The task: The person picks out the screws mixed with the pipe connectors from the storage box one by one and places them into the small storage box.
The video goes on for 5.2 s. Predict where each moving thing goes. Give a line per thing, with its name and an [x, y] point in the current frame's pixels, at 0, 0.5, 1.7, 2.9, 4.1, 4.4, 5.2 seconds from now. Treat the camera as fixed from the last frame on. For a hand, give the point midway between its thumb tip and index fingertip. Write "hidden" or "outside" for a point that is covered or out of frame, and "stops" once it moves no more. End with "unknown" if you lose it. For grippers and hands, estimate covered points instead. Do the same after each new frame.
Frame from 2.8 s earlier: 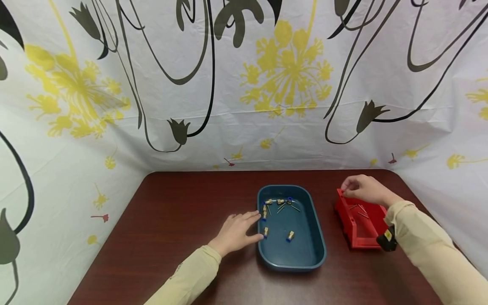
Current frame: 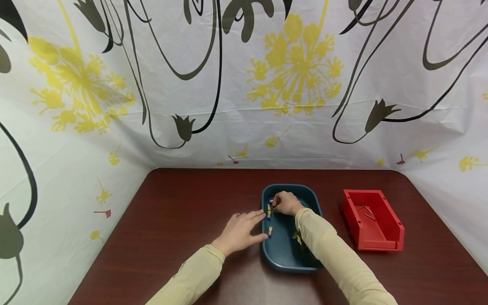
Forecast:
thin metal screw: [273, 208] [275, 208] [283, 196] [313, 190] [357, 191] [365, 197] [364, 206]
right hand: [279, 208] [281, 210] [289, 197] [319, 192] [363, 193] [372, 197] [373, 205]

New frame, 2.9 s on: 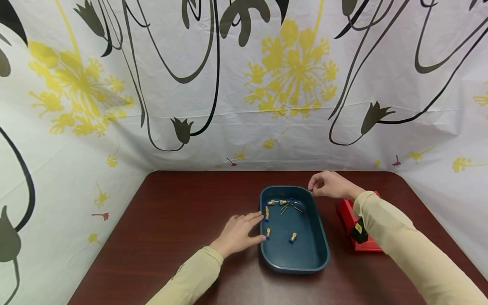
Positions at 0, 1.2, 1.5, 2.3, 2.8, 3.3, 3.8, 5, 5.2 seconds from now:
thin metal screw: [310, 191] [352, 191] [361, 197] [360, 206] hidden hidden hidden hidden hidden
right hand: [316, 192] [359, 193] [368, 198] [369, 206] [365, 201] [336, 190] [296, 195] [287, 207] [287, 208]

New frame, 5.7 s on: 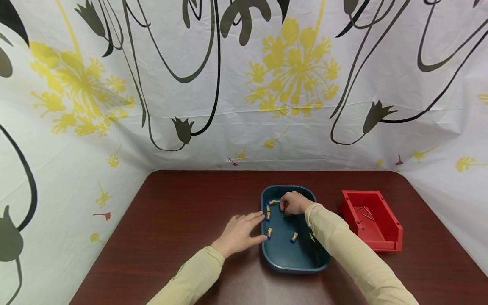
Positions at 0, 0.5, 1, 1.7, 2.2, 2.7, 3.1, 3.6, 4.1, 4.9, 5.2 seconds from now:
thin metal screw: [284, 213] [283, 217] [282, 218] [281, 217] [279, 209] [283, 198] [294, 192] [311, 190] [327, 188] [352, 193] [357, 197]
right hand: [289, 212] [288, 215] [287, 217] [287, 216] [286, 208] [290, 197] [300, 193] [316, 191] [333, 189] [358, 193] [365, 197]

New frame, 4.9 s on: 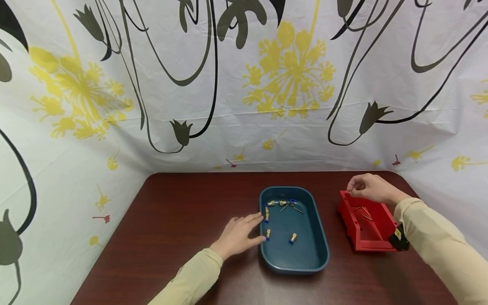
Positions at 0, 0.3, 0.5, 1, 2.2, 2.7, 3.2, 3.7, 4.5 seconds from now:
thin metal screw: [349, 192] [355, 196] [357, 198] [359, 201] hidden hidden hidden hidden hidden
right hand: [355, 193] [362, 197] [364, 199] [366, 202] [357, 194] [325, 186] [296, 192] [287, 199] [285, 207]

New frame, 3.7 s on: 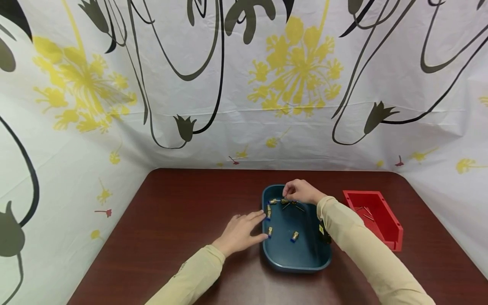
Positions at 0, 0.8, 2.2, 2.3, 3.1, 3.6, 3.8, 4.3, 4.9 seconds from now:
thin metal screw: [286, 206] hidden [284, 212] [284, 212] [284, 210] [284, 204] [287, 199] [297, 191] [322, 186]
right hand: [290, 198] [288, 205] [288, 212] [288, 213] [289, 210] [290, 203] [292, 200] [303, 192] [326, 186]

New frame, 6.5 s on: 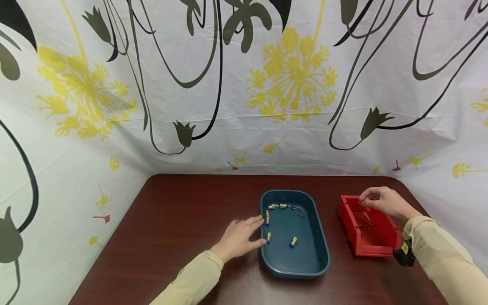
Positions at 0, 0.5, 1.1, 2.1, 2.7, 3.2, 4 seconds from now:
thin metal screw: [297, 213] [297, 213] [297, 213] hidden hidden hidden [275, 214]
right hand: [367, 203] [349, 196] [304, 193] [295, 207] [295, 208] [292, 216] [280, 215]

